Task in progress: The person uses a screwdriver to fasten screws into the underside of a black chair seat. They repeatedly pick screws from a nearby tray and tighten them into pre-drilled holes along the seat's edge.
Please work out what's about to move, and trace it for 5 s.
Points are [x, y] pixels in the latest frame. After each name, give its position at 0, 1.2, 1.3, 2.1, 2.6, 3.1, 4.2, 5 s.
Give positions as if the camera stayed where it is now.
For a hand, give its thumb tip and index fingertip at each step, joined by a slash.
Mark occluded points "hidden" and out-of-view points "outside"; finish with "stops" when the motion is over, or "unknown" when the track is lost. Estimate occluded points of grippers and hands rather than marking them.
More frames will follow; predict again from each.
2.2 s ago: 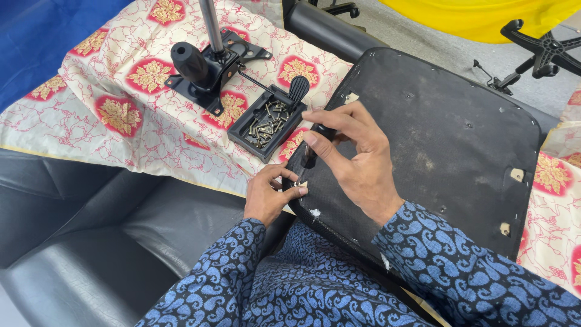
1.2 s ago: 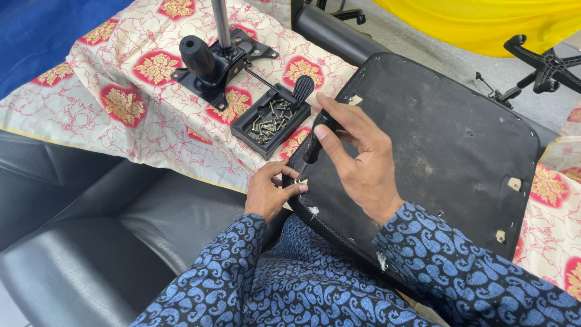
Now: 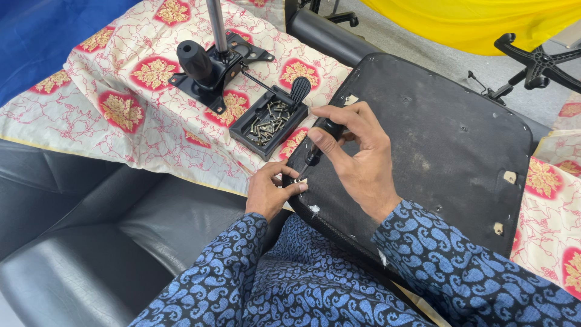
right hand: [313, 134]/[315, 113] [307, 140]/[313, 117] [310, 134]/[312, 113] [329, 128]/[327, 93] [327, 134]/[326, 100] [322, 136]/[323, 100] [315, 142]/[314, 115] [330, 123]/[327, 97]

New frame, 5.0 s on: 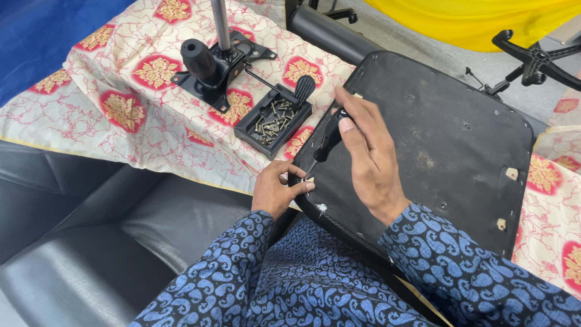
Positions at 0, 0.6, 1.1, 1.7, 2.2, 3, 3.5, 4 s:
right hand: [342, 121]/[339, 94] [330, 122]/[331, 93] [340, 129]/[338, 94] [334, 132]/[336, 100] [333, 134]/[328, 106] [345, 120]/[339, 89] [346, 122]/[343, 89] [336, 128]/[330, 98]

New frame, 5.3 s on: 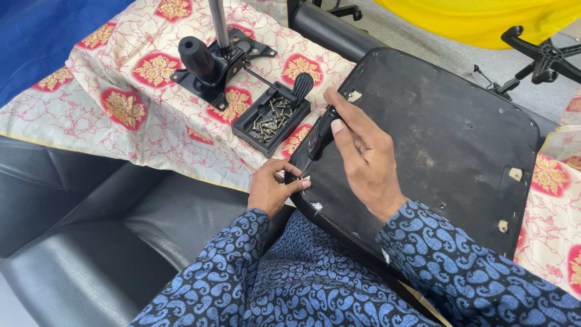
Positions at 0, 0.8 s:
right hand: [336, 125]/[331, 93] [319, 132]/[316, 108]

